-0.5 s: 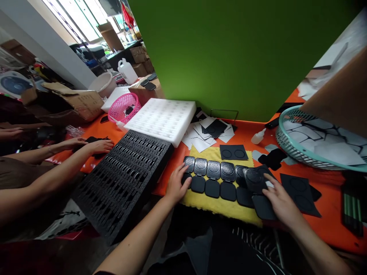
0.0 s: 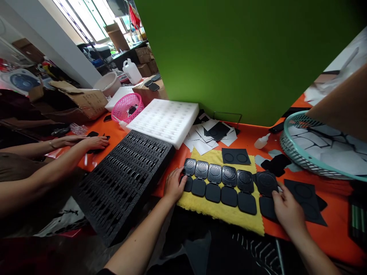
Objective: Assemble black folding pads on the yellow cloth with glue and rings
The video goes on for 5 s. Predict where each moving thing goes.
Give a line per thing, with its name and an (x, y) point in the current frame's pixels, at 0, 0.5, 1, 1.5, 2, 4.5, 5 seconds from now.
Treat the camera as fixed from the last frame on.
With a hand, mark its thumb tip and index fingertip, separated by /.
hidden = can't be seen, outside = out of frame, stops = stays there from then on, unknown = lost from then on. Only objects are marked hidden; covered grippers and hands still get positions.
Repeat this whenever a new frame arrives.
left hand: (185, 177)/(184, 167) (186, 176)/(185, 167) (186, 176)/(185, 167) (186, 176)/(185, 167) (186, 176)/(185, 167) (186, 187)/(181, 174) (18, 172)/outside

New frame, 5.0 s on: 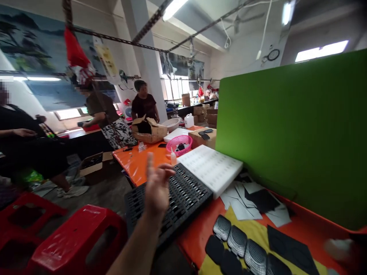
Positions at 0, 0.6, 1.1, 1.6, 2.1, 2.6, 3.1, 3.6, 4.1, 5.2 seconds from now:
small white glue bottle: (341, 251) (341, 251) (341, 251) (341, 251) (341, 251) (341, 251) (341, 251) (341, 251) (341, 251) (280, 229)
left hand: (163, 173)/(155, 158) (158, 171)/(148, 158) (225, 220)/(215, 196) (226, 248)/(223, 225) (226, 247)/(225, 226) unknown

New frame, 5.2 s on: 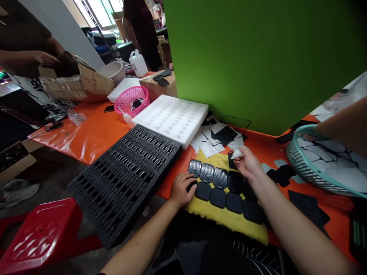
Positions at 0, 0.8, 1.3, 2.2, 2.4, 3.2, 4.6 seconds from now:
small white glue bottle: (236, 154) (200, 152) (200, 152) (201, 151) (204, 152) (205, 161) (223, 162)
left hand: (195, 186)/(197, 180) (196, 188)/(198, 179) (195, 186)/(198, 178) (195, 185)/(198, 178) (195, 185)/(199, 178) (195, 185)/(199, 179) (207, 194)/(208, 183)
right hand: (239, 148)/(241, 147) (198, 149)/(198, 152) (197, 149)/(198, 151) (197, 149)/(197, 152) (202, 149)/(201, 151) (200, 160)/(201, 160) (220, 157)/(219, 160)

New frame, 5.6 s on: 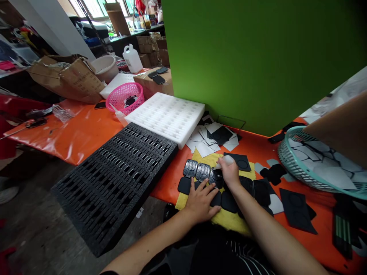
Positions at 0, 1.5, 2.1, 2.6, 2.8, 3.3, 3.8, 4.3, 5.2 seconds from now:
small white glue bottle: (226, 161) (244, 166) (255, 176) (265, 174) (263, 172) (275, 179) (276, 182) (282, 177) (303, 191)
left hand: (222, 209)/(221, 190) (237, 216)/(237, 193) (237, 214)/(237, 194) (244, 216)/(241, 195) (252, 222)/(251, 199) (252, 221)/(251, 198) (251, 221)/(251, 198) (269, 228)/(269, 206) (270, 227)/(268, 206)
right hand: (221, 158)/(221, 159) (236, 161)/(236, 162) (247, 171)/(244, 173) (260, 167)/(257, 167) (255, 166)/(252, 167) (267, 171)/(263, 173) (266, 177)/(264, 179) (271, 171)/(268, 174) (291, 182)/(286, 186)

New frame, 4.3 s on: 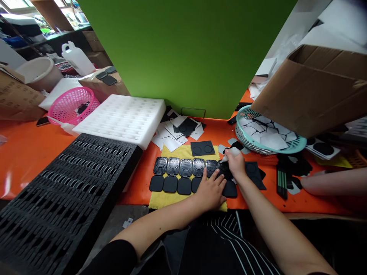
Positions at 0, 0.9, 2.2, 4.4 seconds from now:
small white glue bottle: (231, 154) (245, 160) (224, 130) (223, 132)
left hand: (229, 198)/(228, 180) (230, 197)/(228, 180) (163, 194)/(163, 183) (89, 195)/(88, 199)
right hand: (227, 150)/(226, 153) (241, 155)/(240, 159) (228, 129)/(225, 128) unknown

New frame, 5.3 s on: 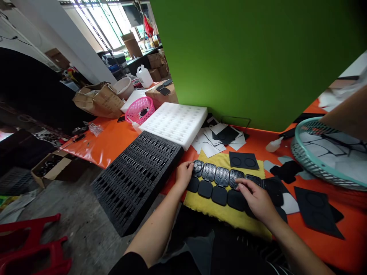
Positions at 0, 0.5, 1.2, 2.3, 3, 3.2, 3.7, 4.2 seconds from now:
silver metal ring: hidden hidden (137, 177) (207, 169) stops
silver metal ring: hidden hidden hidden hidden hidden hidden (137, 169) (200, 183)
left hand: (192, 164)/(194, 164) (194, 164)/(195, 162) (137, 176)/(139, 177) (205, 181)/(206, 176) (212, 184)/(211, 174) (210, 191)/(209, 177) (138, 168)/(138, 170) (186, 179)/(189, 182)
right hand: (240, 185)/(235, 182) (248, 181)/(244, 178) (237, 184)/(234, 180) (212, 164)/(211, 165) (217, 166)/(213, 166) (223, 162)/(218, 160) (228, 172)/(225, 168) (208, 185)/(204, 177)

